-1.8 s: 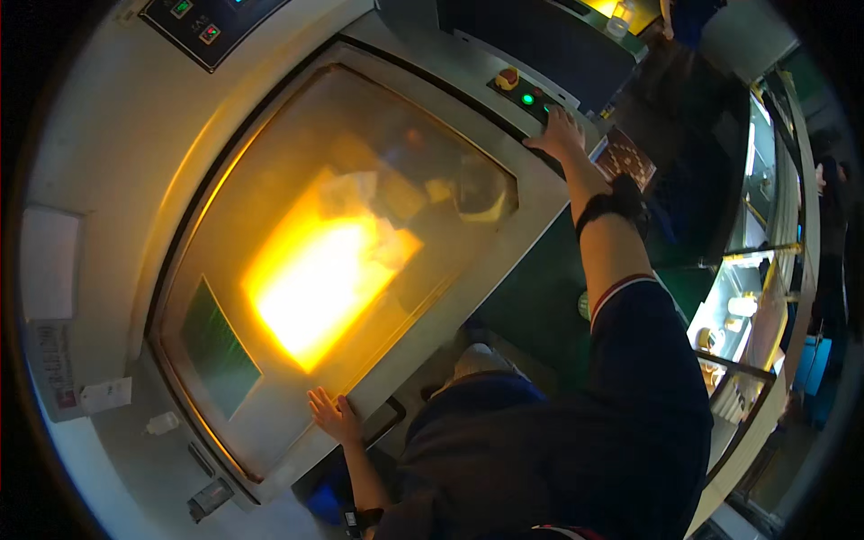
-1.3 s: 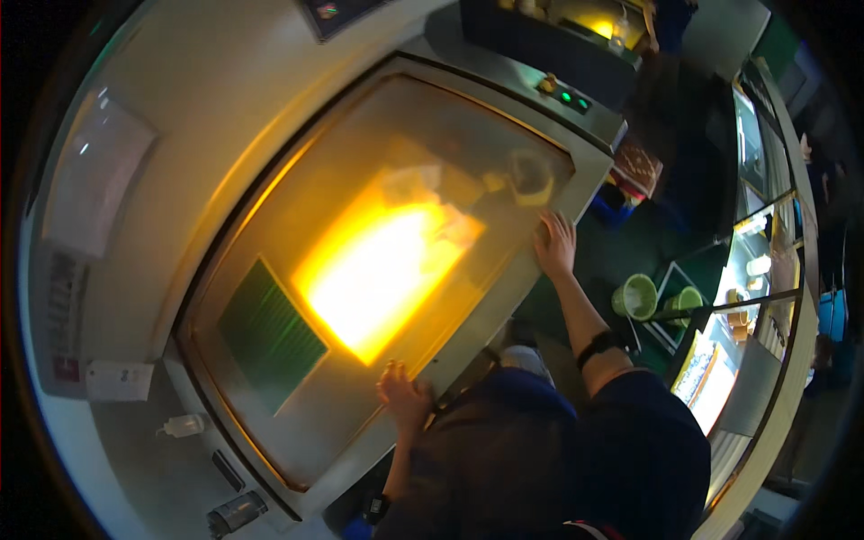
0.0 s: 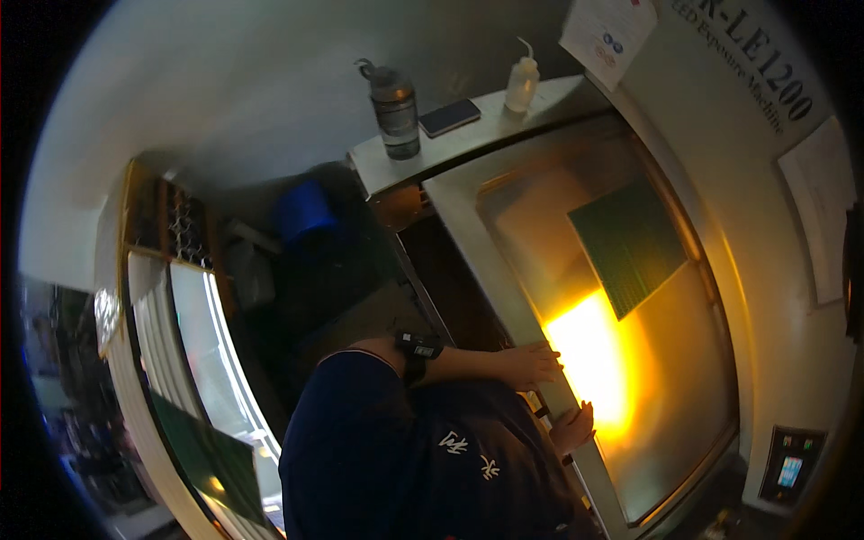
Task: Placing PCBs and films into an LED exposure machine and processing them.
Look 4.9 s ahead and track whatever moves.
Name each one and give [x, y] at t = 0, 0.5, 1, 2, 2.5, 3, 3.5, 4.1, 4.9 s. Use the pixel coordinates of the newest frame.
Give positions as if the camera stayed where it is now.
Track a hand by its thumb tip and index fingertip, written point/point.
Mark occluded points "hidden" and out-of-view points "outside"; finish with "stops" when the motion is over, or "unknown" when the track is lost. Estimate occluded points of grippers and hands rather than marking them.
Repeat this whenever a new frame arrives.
green PCB panel with film: hidden hidden [586, 281] [586, 281] [586, 281] [558, 332] [499, 415] [261, 471] [259, 473]
exposure frame drawer with clear lid: [601, 317] [616, 310] [642, 323] hidden hidden hidden hidden hidden hidden
exposure frame drawer with clear lid: hidden hidden [567, 322] [571, 344] [618, 354] [615, 493] [543, 515] stops
left hand: [534, 388]/[554, 379] [457, 417]/[460, 403] [433, 413]/[438, 398] [437, 335]/[475, 304] [492, 257]/[548, 227] [540, 163]/[604, 176] [551, 298]/[581, 277] [417, 371]/[437, 388] [351, 383]/[366, 396]
right hand: [575, 409]/[585, 402] [615, 364]/[619, 362] [545, 374]/[563, 367] [518, 464]/[527, 481] [520, 376]/[543, 371] [542, 373]/[544, 384] [422, 420]/[422, 422] [287, 429]/[293, 426] unknown

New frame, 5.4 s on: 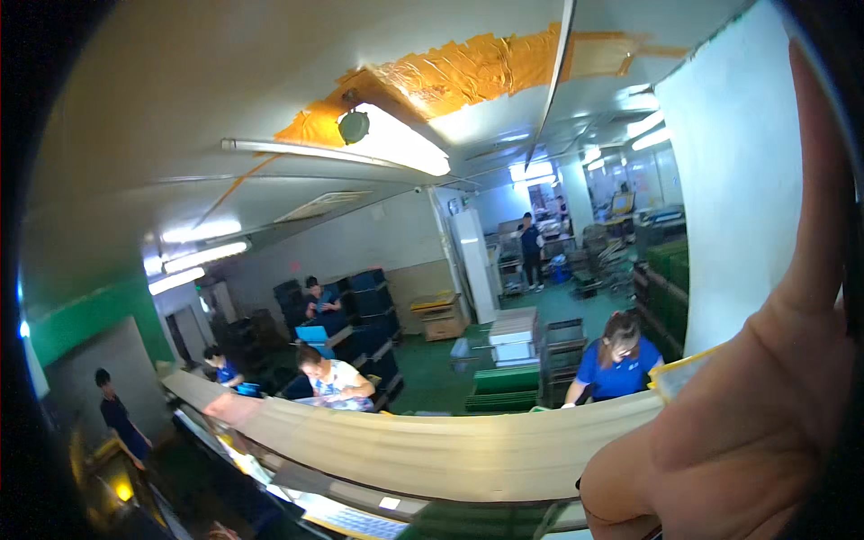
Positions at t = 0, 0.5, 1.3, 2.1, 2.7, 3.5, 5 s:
green PCB panel with film: hidden hidden [597, 373] [507, 435] [384, 533] hidden hidden

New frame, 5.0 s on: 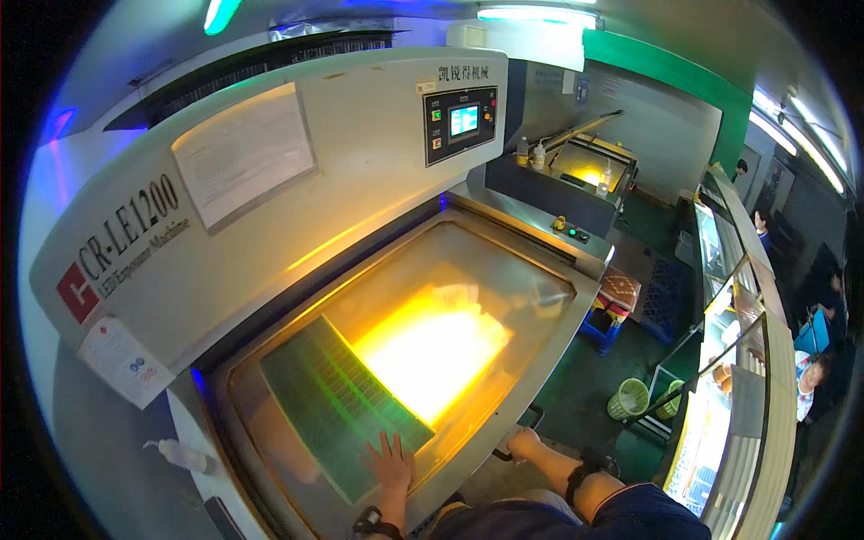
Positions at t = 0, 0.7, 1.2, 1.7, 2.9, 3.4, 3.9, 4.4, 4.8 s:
yellow squeegee: hidden hidden hidden [558, 439] [336, 411] [283, 350] [431, 484] [378, 415] [309, 330]
exposure frame drawer with clear lid: [405, 358] [407, 371] [412, 375] [412, 395] stops
left hand: [412, 452]/[395, 435] [427, 435]/[403, 424] [437, 430]/[416, 418] [415, 446]/[397, 429] [307, 446]/[307, 424] [254, 378]/[254, 359] [390, 524]/[386, 497] [347, 452]/[343, 426] [283, 363]/[285, 341]
right hand: [520, 463]/[520, 456] [540, 434]/[536, 430] [510, 424]/[504, 416] [579, 469]/[576, 468] [376, 385]/[353, 384] [318, 335]/[296, 332] [469, 452]/[437, 450] [420, 390]/[394, 385] [348, 314]/[327, 310]

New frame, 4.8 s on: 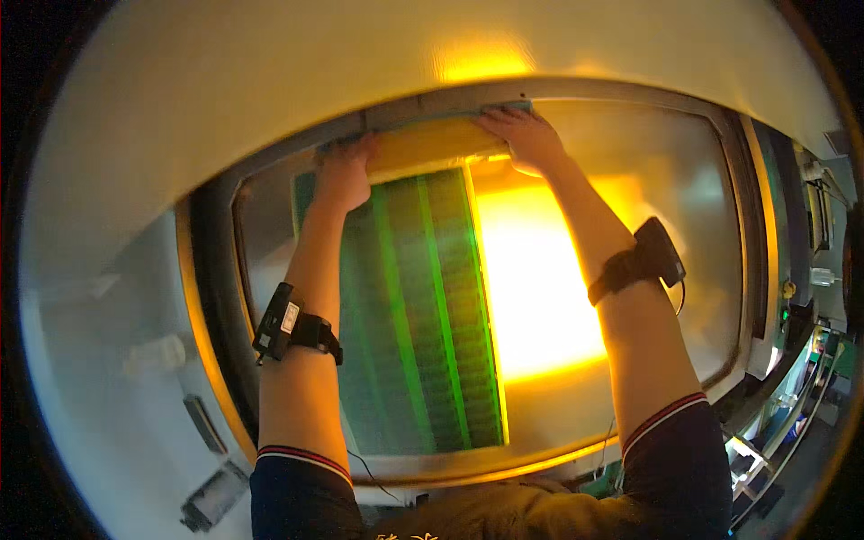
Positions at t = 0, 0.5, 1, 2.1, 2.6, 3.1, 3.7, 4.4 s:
yellow squeegee: [429, 143] [485, 354] [514, 419] [450, 372] [525, 222] [530, 425] [575, 398] [575, 442]
exposure frame drawer with clear lid: hidden hidden hidden hidden hidden hidden [527, 249] [501, 264]
exposure frame drawer with clear lid: [499, 277] [499, 277] [499, 277] [499, 277] [499, 277] [522, 242] [503, 151] hidden
left hand: [354, 183]/[374, 142] [412, 382]/[415, 351] [460, 477]/[470, 446] [372, 392]/[383, 362] [452, 275]/[447, 247] [462, 435]/[471, 403] [531, 483]/[521, 466] [484, 502]/[468, 488]
right hand: [516, 152]/[482, 125] [545, 365]/[524, 346] [725, 333]/[735, 319] [591, 479]/[616, 462] [573, 481]/[600, 457] [581, 418]/[579, 393] [630, 391]/[624, 376] [567, 412]/[566, 406]

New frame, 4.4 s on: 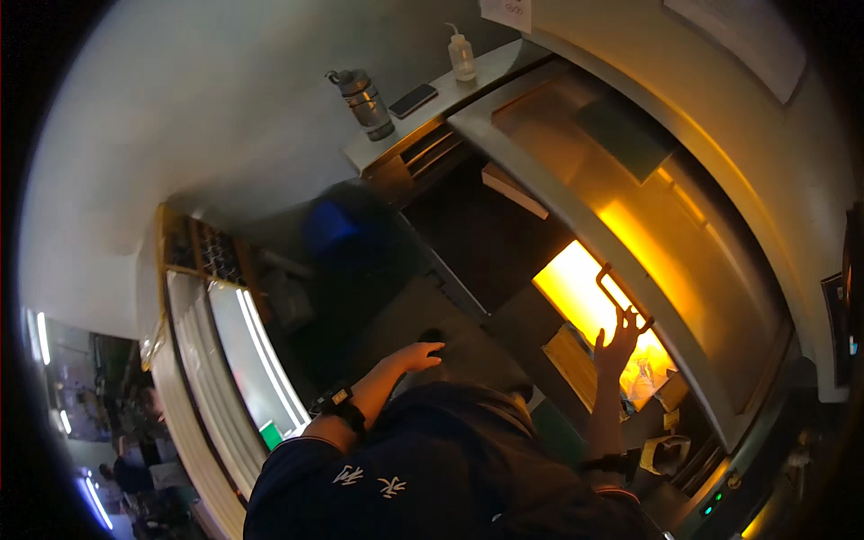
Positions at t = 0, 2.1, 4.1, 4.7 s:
green PCB panel with film: [625, 135] [565, 162] [258, 442] [258, 442]
exposure frame drawer with clear lid: [648, 229] [604, 483] stops
left hand: [438, 363]/[440, 345] [518, 207]/[524, 183] [529, 358]/[543, 357] [545, 374]/[555, 384]
right hand: [602, 333]/[618, 311] [601, 307]/[631, 319] [354, 327]/[351, 321] [388, 215]/[388, 207]

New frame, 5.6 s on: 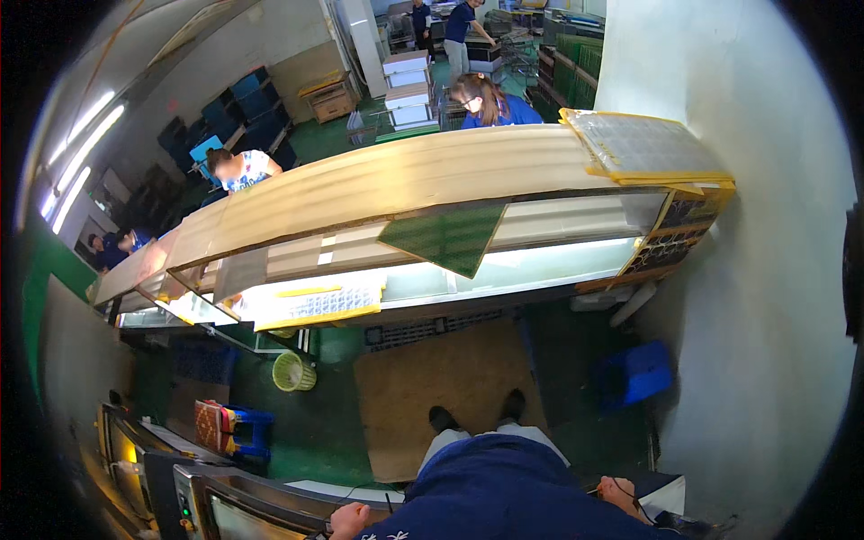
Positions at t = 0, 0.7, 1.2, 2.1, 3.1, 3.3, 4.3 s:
left hand: [365, 507]/[361, 510] [370, 508]/[366, 509] [370, 510]/[366, 510] [375, 517]/[370, 519] [444, 400]/[447, 395] [479, 401]/[473, 391] [463, 470]/[457, 460]
right hand: [604, 477]/[602, 488] [623, 463]/[611, 482] [622, 465]/[611, 483] [616, 465]/[616, 480] [463, 363]/[460, 362] [496, 351]/[487, 355] [464, 436]/[461, 434]

